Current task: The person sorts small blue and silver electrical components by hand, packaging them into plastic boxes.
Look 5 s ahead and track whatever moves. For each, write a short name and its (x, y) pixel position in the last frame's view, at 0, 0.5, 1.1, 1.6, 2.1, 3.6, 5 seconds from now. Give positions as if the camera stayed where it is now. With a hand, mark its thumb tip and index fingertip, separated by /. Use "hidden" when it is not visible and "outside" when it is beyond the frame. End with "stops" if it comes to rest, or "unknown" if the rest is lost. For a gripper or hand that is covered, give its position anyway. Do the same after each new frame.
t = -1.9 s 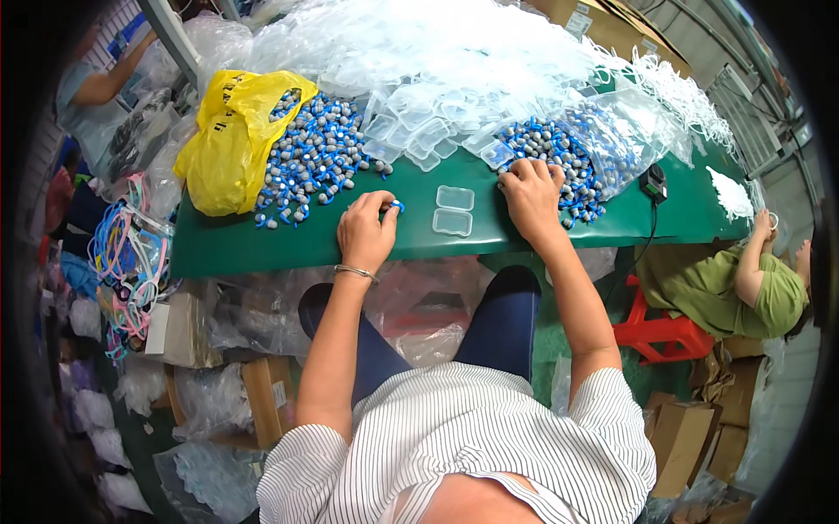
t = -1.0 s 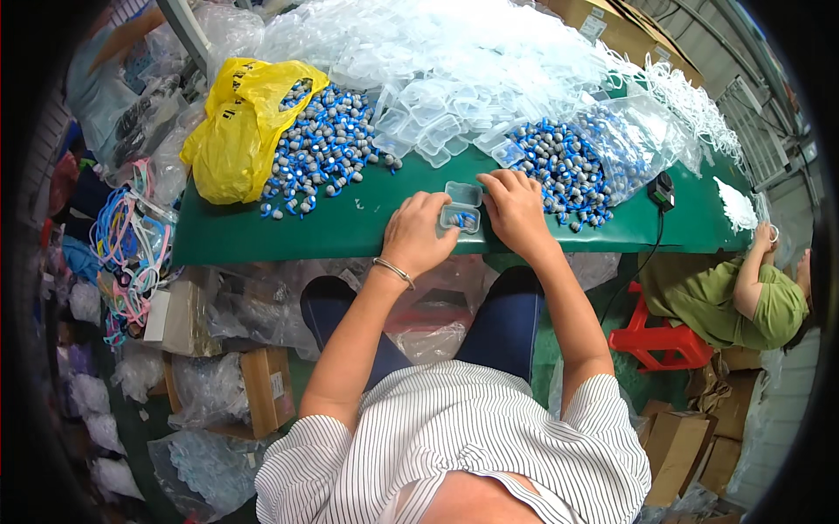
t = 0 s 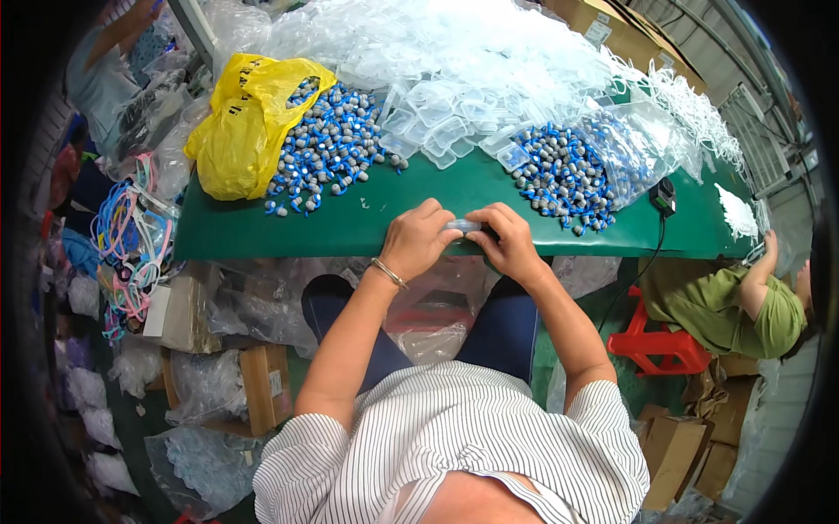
clear hinged plastic box: (463, 227) (456, 298) hidden hidden hidden hidden hidden
clear hinged plastic box: (505, 151) (508, 158) (454, 191) (464, 194) (463, 196) (452, 199) (452, 199)
small blue and silver component: hidden hidden hidden hidden (418, 193) hidden (400, 195)
left hand: (458, 232)/(451, 218) (455, 306)/(447, 296) (406, 188)/(409, 179) (417, 166)/(411, 163) (416, 194)/(416, 190) unknown
right hand: (472, 234)/(473, 216) (513, 176)/(514, 166) (454, 220)/(457, 213) (467, 217)/(467, 212) (466, 217)/(464, 213) (526, 174)/(524, 173) (493, 192)/(491, 178)

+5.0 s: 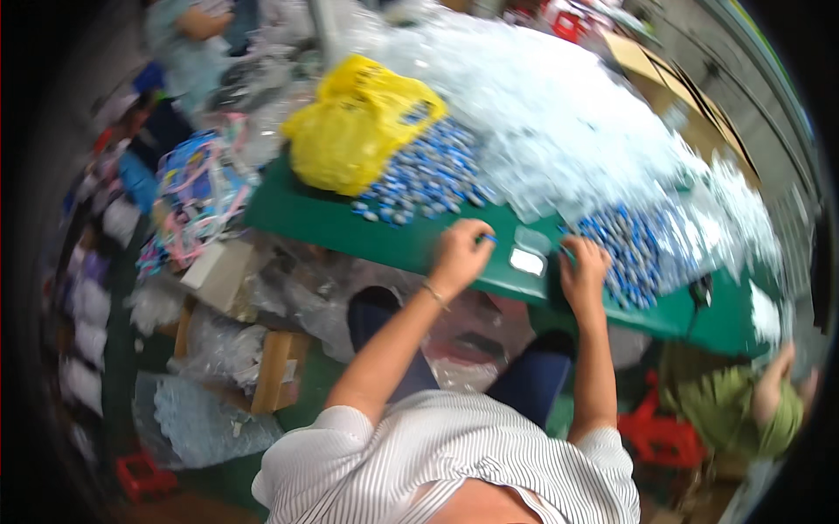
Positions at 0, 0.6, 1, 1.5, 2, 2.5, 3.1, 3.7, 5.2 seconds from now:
clear hinged plastic box: (530, 252) (536, 253) (535, 251) (541, 267) (527, 268) (497, 340) hidden hidden hidden
clear hinged plastic box: hidden hidden hidden hidden hidden hidden (503, 199) (514, 234) (522, 249)
small blue and silver component: (486, 237) (526, 263) (526, 261) hidden hidden hidden hidden hidden hidden
small blue and silver component: (565, 250) (538, 265) (537, 264) hidden hidden hidden hidden hidden hidden
left hand: (492, 243)/(492, 235) (528, 268)/(524, 256) (525, 272)/(525, 247) (530, 274)/(533, 246) (522, 273)/(516, 270) (490, 342)/(488, 333) (476, 220)/(474, 207) (483, 242)/(484, 235) (513, 263)/(514, 255)
right hand: (564, 258)/(566, 245) (543, 270)/(544, 261) (549, 247)/(549, 232) (546, 275)/(550, 258) (531, 274)/(530, 263) (524, 221)/(529, 190) (500, 212)/(500, 199) (532, 253)/(535, 245) (530, 262)/(531, 256)

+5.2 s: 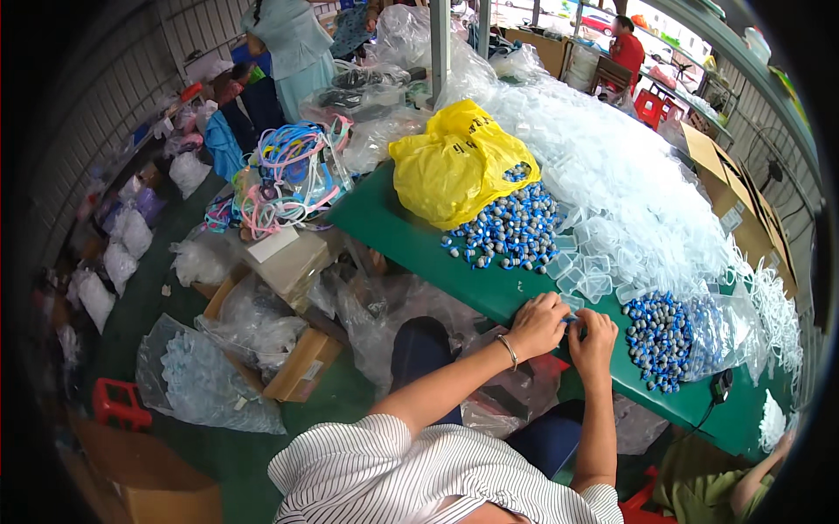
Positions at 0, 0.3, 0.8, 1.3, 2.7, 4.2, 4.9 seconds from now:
clear hinged plastic box: (572, 312) (571, 315) (570, 320) (571, 321) (570, 329) (568, 333) (500, 393)
left hand: (562, 323)/(564, 316) (561, 331)/(565, 314) (562, 339)/(567, 318) (562, 340)/(567, 318) (563, 332)/(561, 325) (565, 334)/(561, 327) (496, 395)/(497, 385)
right hand: (576, 325)/(579, 320) (575, 326)/(578, 320) (590, 313)/(592, 306) (585, 314)/(588, 305) (572, 339)/(576, 325) (572, 342)/(574, 330) (579, 324)/(579, 315)

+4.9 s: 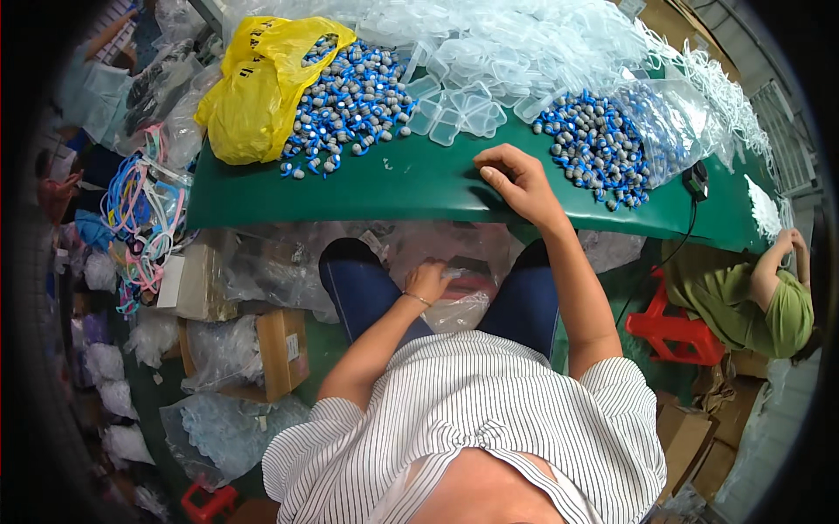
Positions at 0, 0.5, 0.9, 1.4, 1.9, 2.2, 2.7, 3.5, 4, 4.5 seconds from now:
clear hinged plastic box: (435, 122) (435, 122) (432, 118) (445, 121) (443, 154) (431, 167) (442, 169) stops
left hand: (449, 277)/(445, 266) (453, 261)/(456, 255) (402, 163)/(398, 142) (414, 155)/(407, 159) (405, 159)/(398, 154) (403, 161)/(396, 158) (405, 160)/(404, 150) (392, 165)/(390, 157) (398, 163)/(399, 156) (422, 146)/(421, 142)
right hand: (483, 171)/(479, 161) (485, 152)/(482, 126) (446, 143)/(446, 119) (469, 116)/(469, 109) (470, 139)/(471, 136) (460, 156)/(461, 146) (500, 147)/(487, 135) (489, 174)/(488, 154) (542, 127)/(546, 132) (545, 117)/(560, 106)

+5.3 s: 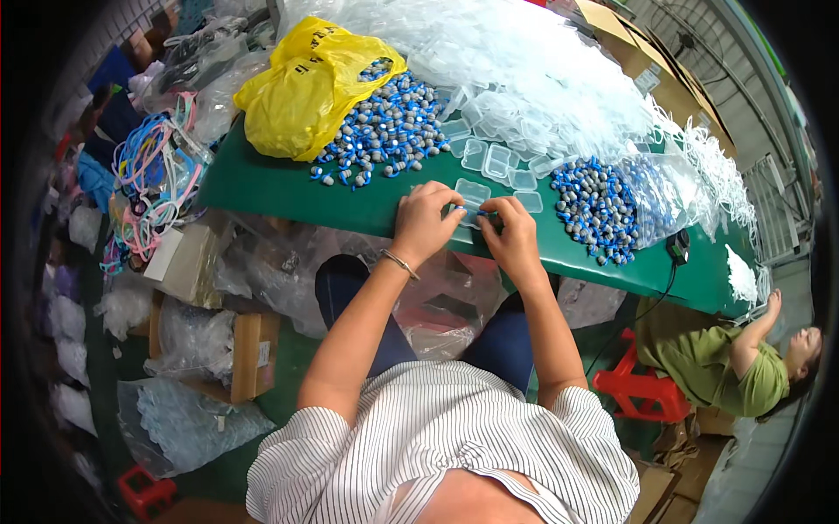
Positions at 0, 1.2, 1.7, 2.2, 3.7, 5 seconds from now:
clear hinged plastic box: (469, 203) (462, 219) (472, 287) hidden hidden hidden
clear hinged plastic box: (486, 159) (486, 159) (477, 158) (475, 190) (462, 213) (465, 212)
small blue and silver component: hidden hidden hidden hidden (439, 215) (459, 227)
small blue and silver component: hidden hidden hidden hidden (522, 221) (473, 224)
left hand: (461, 214)/(457, 208) (455, 226)/(455, 208) (468, 295)/(461, 283) (444, 253)/(442, 248) (438, 221)/(437, 211) (462, 239)/(456, 211)
right hand: (480, 220)/(484, 209) (467, 231)/(466, 211) (492, 169)/(487, 143) (495, 188)/(494, 177) (512, 205)/(509, 200) (488, 204)/(490, 197)

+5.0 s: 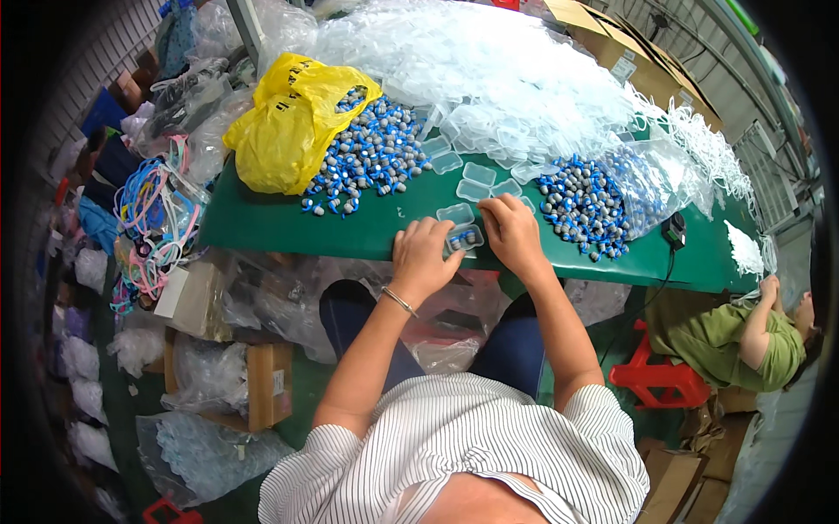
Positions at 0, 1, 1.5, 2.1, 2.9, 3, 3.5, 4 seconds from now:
clear hinged plastic box: (460, 227) (465, 247) (458, 314) hidden hidden hidden hidden hidden
clear hinged plastic box: (513, 196) (513, 196) (509, 202) (511, 211) (497, 222) stops
small blue and silver component: hidden hidden hidden hidden hidden hidden (456, 220) (490, 230)
left hand: (460, 253)/(452, 226) (458, 251)/(455, 243) (462, 316)/(457, 304) (402, 192)/(397, 182) (436, 217)/(438, 208) (435, 216)/(437, 207) (458, 223)/(459, 214) (494, 237)/(493, 222)
right hand: (482, 216)/(483, 209) (474, 257)/(472, 240) (512, 226)/(513, 204) (523, 227)/(525, 208) (545, 178)/(541, 178) (541, 176)/(539, 179) (532, 190)/(533, 189) (510, 221)/(510, 216)

